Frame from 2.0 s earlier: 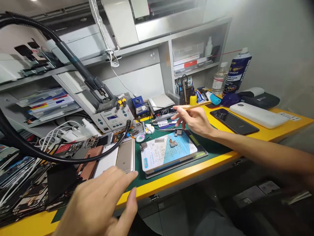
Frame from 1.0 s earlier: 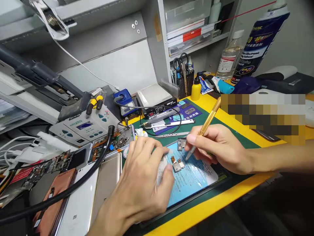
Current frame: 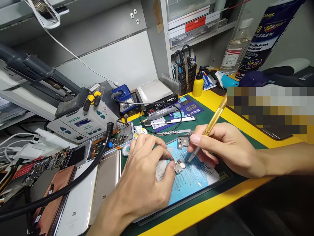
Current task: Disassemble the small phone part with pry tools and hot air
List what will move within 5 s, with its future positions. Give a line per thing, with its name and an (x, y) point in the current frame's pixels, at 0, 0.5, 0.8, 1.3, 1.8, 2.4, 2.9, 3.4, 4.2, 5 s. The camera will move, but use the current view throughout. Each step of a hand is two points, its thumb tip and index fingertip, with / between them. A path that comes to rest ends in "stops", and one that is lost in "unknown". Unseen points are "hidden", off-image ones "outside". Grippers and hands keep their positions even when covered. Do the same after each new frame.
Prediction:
gold-handled craft knife: (210, 128) (247, 169) (248, 184) (247, 188) (241, 192) (238, 194) (238, 194) (238, 195) (241, 194) (237, 199)
small metal phone module with orange flex cable: (179, 167) (180, 172) stops
left hand: (169, 162)/(172, 161) (169, 165)/(173, 168) (171, 166)/(175, 171) (170, 167)/(176, 170) (171, 168)/(175, 173) (169, 168)/(172, 172) stops
right hand: (190, 138)/(193, 155) (203, 175)/(191, 177) (205, 184)/(191, 184) (210, 187)/(194, 188) (208, 188)/(191, 188) (200, 187)/(187, 189) (200, 186)/(186, 187) (201, 187)/(189, 191) (202, 182)/(191, 188) (198, 185)/(186, 188)

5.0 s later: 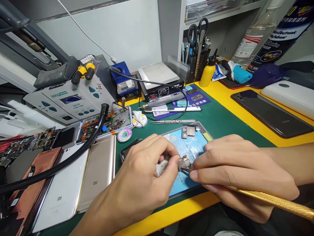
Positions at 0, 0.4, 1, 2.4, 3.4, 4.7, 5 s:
gold-handled craft knife: (258, 196) (256, 195) (255, 195) (256, 198) (258, 198) (251, 171) (253, 171)
small metal phone module with orange flex cable: (184, 164) (184, 164) (184, 164) (184, 164) (183, 162) (188, 147) (189, 154)
left hand: (174, 157)/(176, 162) (174, 158)/(176, 163) (173, 157)/(175, 162) (174, 157)/(176, 162) (175, 158)/(175, 162) (179, 159)/(182, 144) (173, 159)/(187, 151)
right hand: (206, 178)/(193, 180) (208, 178)/(194, 181) (206, 177)/(194, 180) (212, 183)/(193, 185) (212, 179)/(198, 183) (197, 150)/(190, 146) (202, 154)/(189, 152)

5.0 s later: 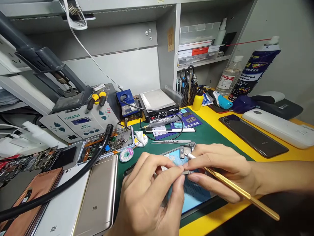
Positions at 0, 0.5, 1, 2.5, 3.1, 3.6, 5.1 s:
gold-handled craft knife: (233, 186) (243, 190) (239, 192) (242, 189) (246, 149) (244, 147) (240, 140)
small metal phone module with orange flex cable: (186, 172) (180, 169) (181, 171) (181, 170) (179, 168) (174, 166) (176, 175)
left hand: (173, 178)/(184, 171) (172, 180)/(181, 173) (172, 180)/(180, 177) (173, 179)/(181, 175) (168, 176)/(177, 173) (165, 174)/(172, 173) (157, 157)/(161, 163)
right hand: (196, 173)/(186, 171) (209, 178)/(208, 185) (211, 181)/(204, 190) (212, 183)/(212, 187) (201, 161)/(206, 157) (198, 155)/(203, 154) (198, 145)/(202, 149)

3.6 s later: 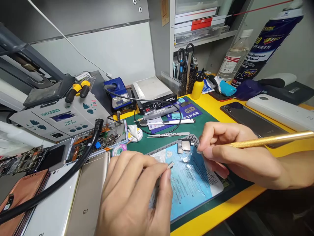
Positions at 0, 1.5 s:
gold-handled craft knife: (258, 142) (252, 134)
small metal phone module with orange flex cable: (170, 166) (172, 178)
left hand: (160, 174)/(168, 174) (149, 158)/(154, 164)
right hand: (199, 152)/(204, 151) (199, 140)/(203, 145)

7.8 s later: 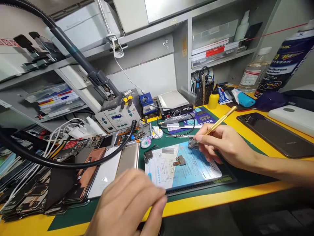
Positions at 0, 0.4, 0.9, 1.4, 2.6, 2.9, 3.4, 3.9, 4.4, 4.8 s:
gold-handled craft knife: (216, 125) (221, 130) (225, 151) (225, 167) (222, 165) (221, 156) (223, 146) (218, 167) (217, 158) (217, 157)
left hand: (158, 190)/(170, 191) (179, 165)/(180, 159) (178, 161)/(177, 163) (179, 159)/(179, 161) (179, 160)/(180, 162) stops
right hand: (193, 139)/(201, 144) (197, 138)/(199, 145) (202, 155)/(198, 157) (206, 172)/(190, 165) (206, 168)/(191, 162) (201, 160)/(191, 158) (198, 157)/(193, 157) (204, 167)/(189, 163) (200, 162)/(190, 158) (199, 162)/(190, 159)

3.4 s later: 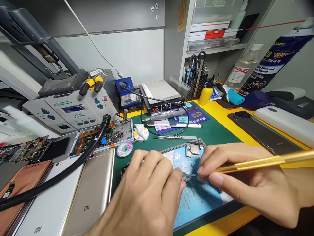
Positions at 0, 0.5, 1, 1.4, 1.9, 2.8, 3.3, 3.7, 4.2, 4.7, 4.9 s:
gold-handled craft knife: (253, 165) (252, 203) (246, 186) (247, 184) (248, 201) (245, 173) (244, 174) (245, 178) (244, 177) (252, 172) (256, 167)
left hand: (178, 181)/(181, 175) (177, 179)/(180, 179) (177, 182)/(180, 180) (178, 181)/(181, 179) (178, 181)/(181, 181) (178, 181)/(179, 185) (177, 183)/(179, 186) (177, 184)/(180, 184) (178, 182)/(182, 182) (179, 183)/(180, 181) (182, 182)/(182, 176)
right hand: (207, 176)/(203, 180) (218, 193)/(202, 193) (211, 184)/(201, 186) (210, 184)/(201, 187) (214, 191)/(199, 191) (205, 180)/(202, 182) (205, 181)/(201, 183) (206, 183)/(201, 186) (206, 184)/(199, 188) (210, 181)/(205, 188) (210, 180)/(203, 185)

